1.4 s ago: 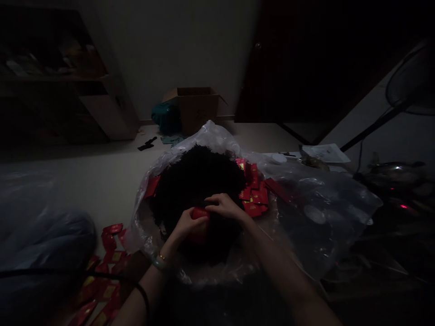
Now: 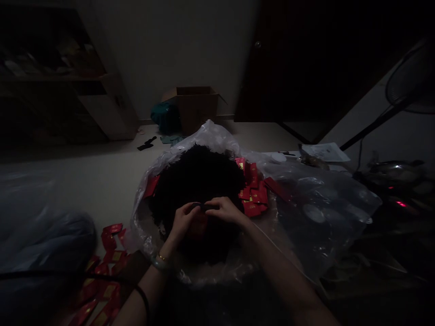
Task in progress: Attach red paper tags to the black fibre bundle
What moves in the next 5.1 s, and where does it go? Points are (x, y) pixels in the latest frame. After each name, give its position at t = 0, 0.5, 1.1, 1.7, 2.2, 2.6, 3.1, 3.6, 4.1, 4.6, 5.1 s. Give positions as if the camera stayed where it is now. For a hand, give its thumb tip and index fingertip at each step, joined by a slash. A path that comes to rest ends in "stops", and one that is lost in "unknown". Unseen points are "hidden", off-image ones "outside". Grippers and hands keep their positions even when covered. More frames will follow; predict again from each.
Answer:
red foil packet: (198, 224) (196, 224) (193, 220) (201, 223) (124, 214) hidden hidden hidden hidden hidden hidden
black handheld heat sealer: (205, 206) (204, 207) (218, 208) (217, 213) (217, 218) stops
red foil packet: hidden hidden hidden hidden hidden (253, 207) (213, 195) (202, 214) (200, 219) (207, 206) (206, 213)
left hand: (200, 207)/(200, 204) (198, 207)/(198, 205) (196, 205)/(195, 204) (197, 205)/(195, 217) (183, 198)/(195, 200) (193, 201)/(198, 202) (200, 206)/(206, 204) (202, 209)/(204, 208) (200, 210)/(204, 210) (202, 211)/(202, 206) (207, 223)/(209, 206)
right hand: (206, 213)/(201, 206) (204, 214)/(199, 207) (219, 216)/(216, 206) (201, 206)/(200, 209) (196, 187)/(193, 177) (259, 198)/(254, 196) (226, 198)/(227, 195) (205, 202)/(197, 193) (202, 206)/(205, 209) (206, 209)/(205, 207) (203, 209)/(203, 217)

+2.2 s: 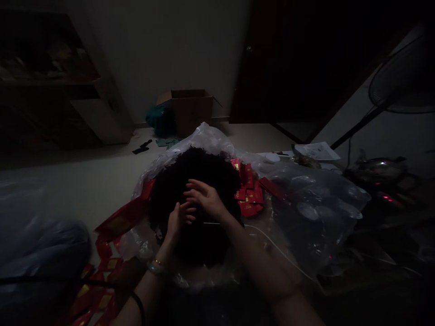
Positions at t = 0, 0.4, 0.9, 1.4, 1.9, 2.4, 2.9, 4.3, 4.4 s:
red foil packet: hidden (249, 208) (209, 197) (198, 217) (197, 222) (203, 209) (203, 216) (190, 209) (189, 208)
left hand: (179, 202)/(191, 203) (189, 205)/(194, 205) (197, 209)/(202, 207) (199, 212)/(201, 211) (197, 213)/(201, 213) (198, 214)/(198, 209) (204, 226)/(205, 208) (193, 212)/(184, 200) (192, 211)/(184, 200)
right hand: (192, 190)/(188, 180) (255, 199)/(250, 196) (221, 200)/(223, 197) (201, 205)/(193, 196) (198, 209)/(201, 212) (202, 212)/(202, 209) (200, 211)/(200, 220) (196, 218)/(195, 190) (196, 219)/(192, 193)

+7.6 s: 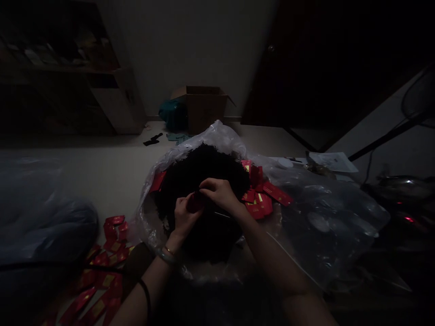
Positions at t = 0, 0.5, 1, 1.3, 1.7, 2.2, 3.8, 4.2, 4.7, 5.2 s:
red foil packet: (195, 203) (195, 202) (193, 205) (196, 205) (200, 206) (203, 207) (198, 208) (198, 216) stops
left hand: (202, 206)/(194, 193) (201, 205)/(191, 192) (204, 208)/(189, 190) (204, 208)/(196, 192) (205, 210)/(201, 203) (207, 214)/(206, 206) (198, 200)/(199, 200) (200, 202)/(199, 203) (206, 209)/(205, 210) (205, 206)/(203, 206)
right hand: (201, 190)/(197, 189) (200, 204)/(197, 189) (200, 206)/(197, 197) (202, 204)/(199, 202) (214, 185)/(212, 186) (213, 206)/(209, 207) (203, 198)/(204, 191) (202, 201)/(202, 202) (202, 201)/(202, 201) (231, 221)/(228, 205)

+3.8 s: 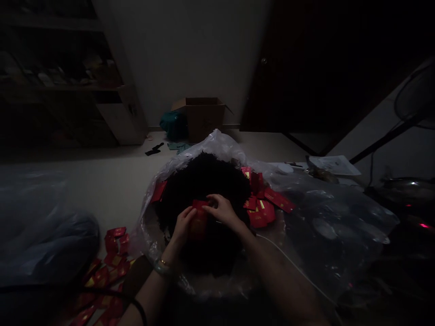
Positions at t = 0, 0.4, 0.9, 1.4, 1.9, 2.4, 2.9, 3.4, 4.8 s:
black handheld heat sealer: hidden hidden hidden (227, 219) (210, 210) (207, 213) (209, 211) (207, 212) (212, 213)
red foil packet: (198, 218) (199, 226) (199, 228) (198, 224) (200, 228) (201, 233) (200, 233) (200, 233) (203, 231)
left hand: (199, 209)/(199, 209) (200, 212)/(200, 212) (206, 219)/(206, 219) (205, 216)/(204, 215) (208, 220)/(206, 219) (208, 220)/(206, 219) (205, 217)/(204, 217) stops
right hand: (203, 207)/(204, 200) (202, 211)/(202, 211) (202, 210)/(202, 211) (233, 231)/(230, 213) (212, 217)/(208, 209) (210, 218)/(206, 214) (211, 217)/(208, 213) (211, 217)/(207, 214) (212, 218)/(209, 211)

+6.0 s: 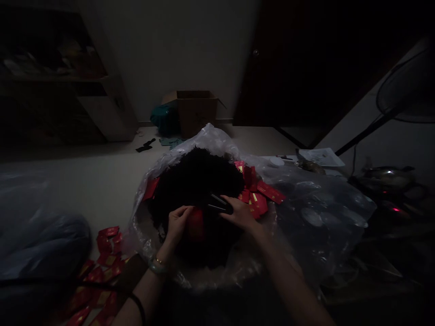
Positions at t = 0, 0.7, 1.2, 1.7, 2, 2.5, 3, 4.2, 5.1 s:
red foil packet: (196, 224) (198, 224) (201, 218) (115, 234) hidden hidden hidden hidden hidden
red foil packet: hidden hidden hidden hidden (247, 202) (248, 198) (208, 211) (204, 211) (191, 212)
left hand: (193, 207)/(195, 209) (193, 207)/(196, 205) (189, 205)/(191, 203) (195, 205)/(194, 201) (198, 207)/(197, 201) (198, 209)/(197, 203) (204, 215)/(206, 212) (202, 216)/(202, 205) (193, 211)/(188, 202)
right hand: (220, 214)/(219, 197) (202, 207)/(201, 211) (211, 200)/(210, 202) (230, 193)/(232, 186) (240, 202)/(242, 195) (249, 189)/(250, 185) (212, 203)/(210, 195) (200, 215)/(198, 211) (212, 218)/(208, 216)

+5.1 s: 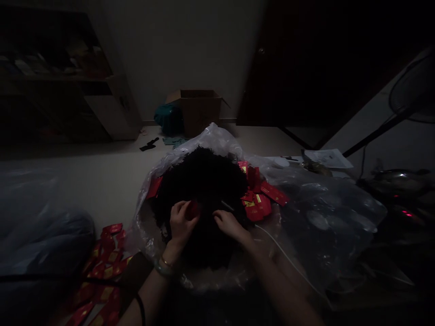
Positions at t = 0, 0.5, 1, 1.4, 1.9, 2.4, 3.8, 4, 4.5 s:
red foil packet: (194, 211) (196, 211) (199, 211) (200, 210) (202, 205) (204, 204) (203, 209) (208, 216) (201, 213)
left hand: (195, 210)/(191, 201) (199, 212)/(190, 196) (202, 213)/(195, 202) (202, 214)/(198, 201) (194, 203)/(198, 201) (199, 198)/(204, 199) (201, 195)/(201, 197) (203, 197)/(203, 199) (203, 199)/(202, 203)
right hand: (214, 218)/(210, 216) (207, 232)/(201, 210) (211, 223)/(205, 211) (213, 205)/(213, 199) (214, 190)/(214, 183) (208, 189)/(202, 183) (204, 198)/(201, 193) (208, 205)/(204, 200) (206, 206)/(205, 204)

